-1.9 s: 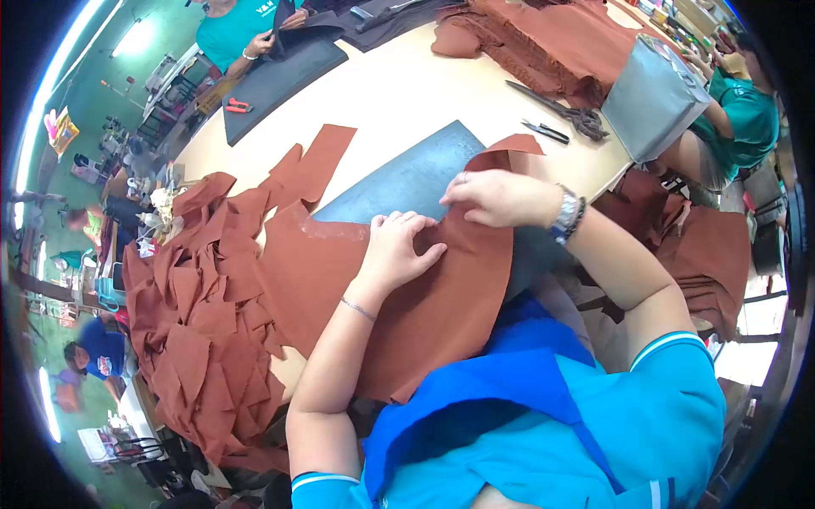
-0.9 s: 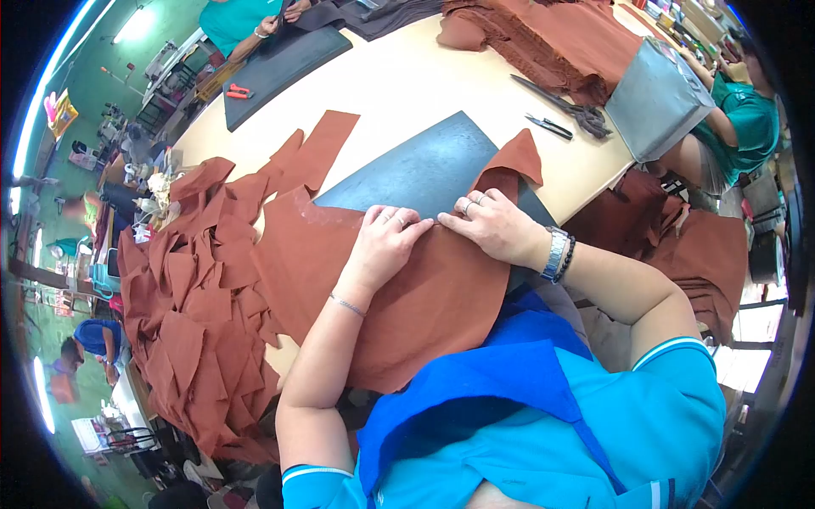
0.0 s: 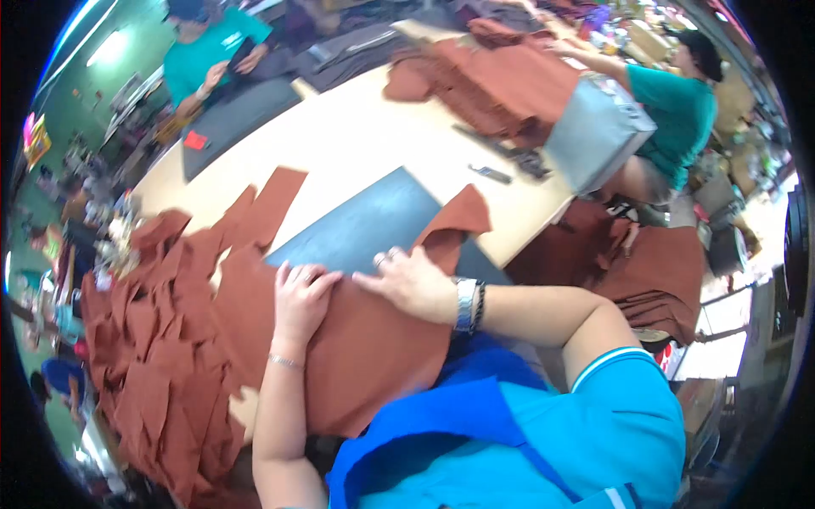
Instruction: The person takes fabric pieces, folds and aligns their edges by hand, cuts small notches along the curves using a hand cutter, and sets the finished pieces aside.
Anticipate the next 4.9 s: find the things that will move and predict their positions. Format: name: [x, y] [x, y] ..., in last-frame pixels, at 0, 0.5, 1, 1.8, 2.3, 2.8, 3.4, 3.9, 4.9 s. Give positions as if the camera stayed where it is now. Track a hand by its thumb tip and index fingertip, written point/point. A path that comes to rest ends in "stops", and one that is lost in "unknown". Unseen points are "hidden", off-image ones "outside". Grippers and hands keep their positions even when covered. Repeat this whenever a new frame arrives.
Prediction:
rust-brown fabric piece with curved edge: [357, 337] [373, 328] [385, 294] [374, 318] [360, 337] [351, 339] [347, 343] [351, 340] [255, 423]
left hand: [330, 282]/[336, 278] [324, 328]/[306, 294] [413, 353]/[374, 311] [331, 292]/[331, 282] [325, 323]/[326, 314] [306, 332]/[306, 325] [292, 342]/[300, 335] [280, 344]/[285, 338] [157, 474]/[158, 456]
right hand: [387, 287]/[361, 275] [421, 223]/[417, 220] [400, 229]/[393, 214] [364, 298]/[348, 249] [363, 320]/[343, 277] [349, 354]/[326, 308] [342, 364]/[317, 319] [329, 376]/[300, 331] [322, 279]/[305, 249]

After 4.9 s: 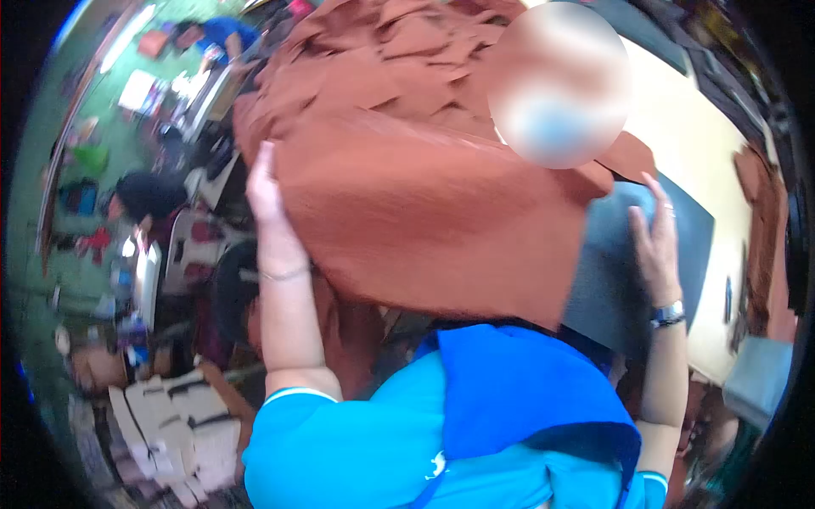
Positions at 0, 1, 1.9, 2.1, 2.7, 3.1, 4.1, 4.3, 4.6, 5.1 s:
rust-brown fabric piece with curved edge: [427, 210] [331, 320] hidden hidden hidden hidden hidden hidden hidden hidden
rust-brown fabric piece with two straps: [583, 69] [583, 69] [583, 69] [583, 69] [568, 68] [550, 63] [657, 162] [659, 167] [643, 164] [653, 161]
left hand: [266, 143]/[289, 131] [311, 272]/[303, 269] [512, 40]/[491, 32] [522, 53]/[499, 42] [531, 68]/[537, 50] [502, 101]/[472, 41] [596, 273]/[616, 266] [562, 270]/[567, 262] [589, 196]/[573, 174] [568, 137]/[573, 142]
right hand: [636, 209]/[646, 177] [636, 215]/[643, 194] [638, 214]/[642, 202] [640, 211]/[642, 202] [593, 122]/[606, 102] [597, 82]/[589, 86] [624, 361]/[616, 361] [666, 247]/[672, 227] [630, 237]/[653, 202] [728, 300]/[737, 294]

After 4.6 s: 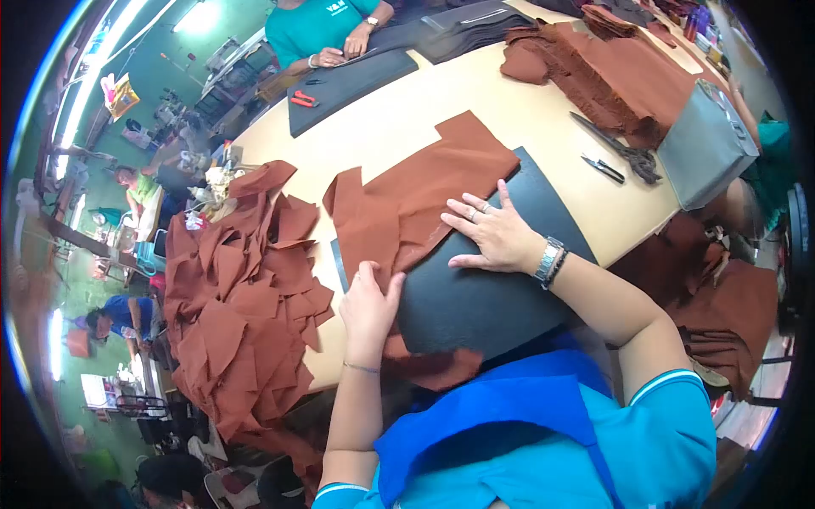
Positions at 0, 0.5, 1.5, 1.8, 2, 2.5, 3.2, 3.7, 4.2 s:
rust-brown fabric piece with two straps: [407, 210] [417, 195] [399, 204] stops
small black thread snips: [605, 168] [599, 166] [436, 267] [449, 271] [448, 266] [441, 260] [446, 261] [439, 264] [446, 260]
left hand: [396, 276]/[375, 272] [349, 253]/[360, 248] [401, 274]/[406, 257] [399, 276]/[402, 263] [395, 274]/[394, 258] [391, 280]/[391, 258] [388, 279]/[393, 264] stops
right hand: [453, 263]/[451, 215] [602, 170]/[605, 155] [415, 285]/[415, 279] [441, 257]/[434, 279] [437, 254]/[430, 277] [430, 246]/[426, 271] [435, 247]/[433, 274] [430, 249]/[430, 275] [435, 253]/[439, 273]

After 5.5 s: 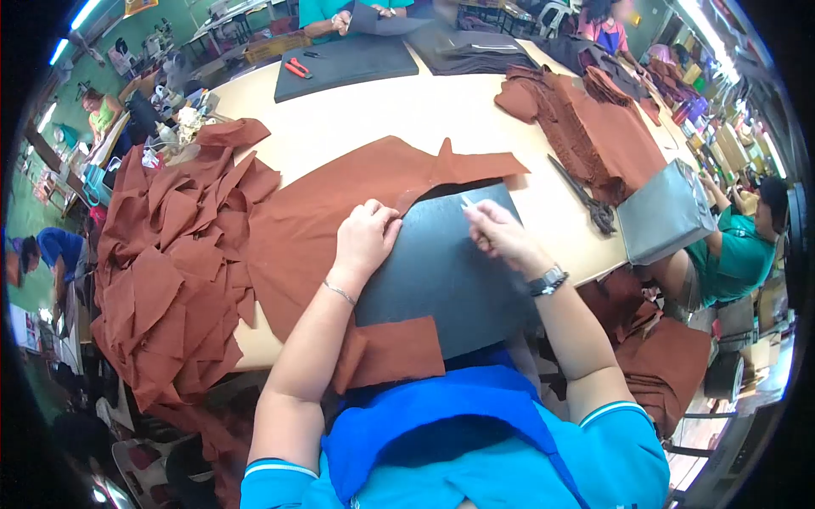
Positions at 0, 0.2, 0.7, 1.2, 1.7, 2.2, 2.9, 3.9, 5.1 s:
rust-brown fabric piece with two straps: [325, 216] [324, 216] [322, 217] [321, 218] [322, 220] [322, 219] [331, 241] [381, 289] [386, 304]
small black thread snips: [476, 218] [449, 217] [441, 215] [442, 215] [441, 216] [439, 218] [569, 209] stops
left hand: [398, 221]/[394, 217] [395, 219]/[392, 216] [395, 219]/[394, 216] [395, 218]/[393, 216] [394, 218]/[391, 216] [395, 218]/[392, 217] [380, 242]/[355, 195] [456, 280]/[437, 252] [399, 250]/[412, 252]
right hand: [468, 208]/[467, 222] [444, 204]/[434, 222] [438, 198]/[425, 218] [440, 200]/[430, 220] [440, 203]/[431, 221] [435, 202]/[428, 222] [493, 229]/[502, 207] [536, 213]/[523, 189] [450, 274]/[441, 255]

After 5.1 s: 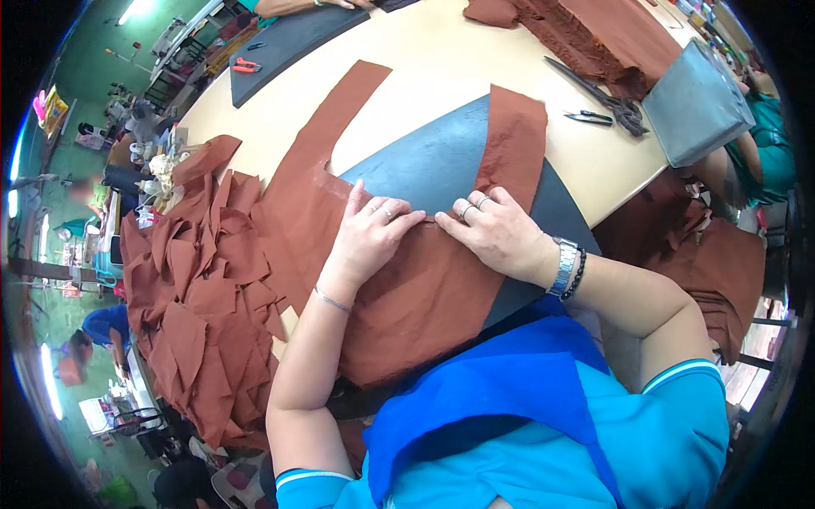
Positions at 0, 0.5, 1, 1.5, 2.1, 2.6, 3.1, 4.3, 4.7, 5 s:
rust-brown fabric piece with two straps: [401, 286] [398, 278] [402, 276] [450, 250] [467, 250] [468, 255] [464, 259] [461, 268] stops
left hand: [400, 221]/[416, 217] [379, 215]/[391, 211] [370, 207]/[377, 195] [412, 288]/[382, 225] [420, 218]/[415, 197] [407, 242]/[406, 232] [396, 261]/[396, 247] [358, 298]/[363, 291] [341, 302]/[349, 298] [329, 304]/[336, 300]
right hand: [464, 233]/[447, 214] [453, 233]/[431, 214] [475, 240]/[467, 224] [487, 135]/[488, 112] [456, 197]/[437, 180] [441, 268]/[420, 210] [425, 275]/[411, 226] [407, 316]/[384, 273] [401, 330]/[374, 284] [399, 347]/[365, 288]

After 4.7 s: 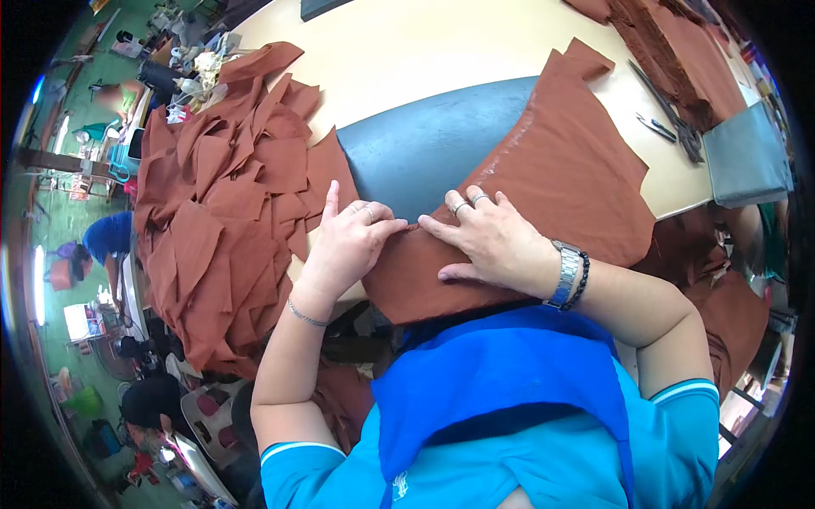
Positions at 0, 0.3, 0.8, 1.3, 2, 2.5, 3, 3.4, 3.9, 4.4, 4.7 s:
rust-brown fabric piece with two straps: [503, 229] [503, 231] [499, 226] [462, 242] [214, 446] [342, 419] [307, 427] [307, 427] [307, 427] hidden hidden
rust-brown fabric piece: hidden hidden hidden hidden hidden [188, 250] [188, 250] [196, 238] [173, 221] [428, 134] [495, 125]
heap of rust-brown fabric pieces: [223, 204] [223, 204] [223, 204] [223, 204] [223, 204] [223, 204] [223, 204] [223, 204] [223, 204] [253, 181] [256, 175]
left hand: [387, 230]/[396, 227] [372, 229]/[382, 226] [368, 229]/[378, 222] [365, 275]/[348, 270] outside [279, 380]/[278, 382] [146, 287]/[130, 279] [183, 232]/[173, 236] [107, 204]/[107, 199] [519, 199]/[521, 174] [415, 168]/[391, 98]
right hand: [446, 273]/[431, 217] [441, 291]/[421, 220] [430, 290]/[409, 220] [464, 253]/[450, 204] [499, 153]/[489, 141] [496, 163]/[487, 154] [495, 155]/[488, 151] [496, 153]/[489, 150] [495, 155]/[489, 150] [513, 124]/[508, 97] [589, 84]/[592, 69]

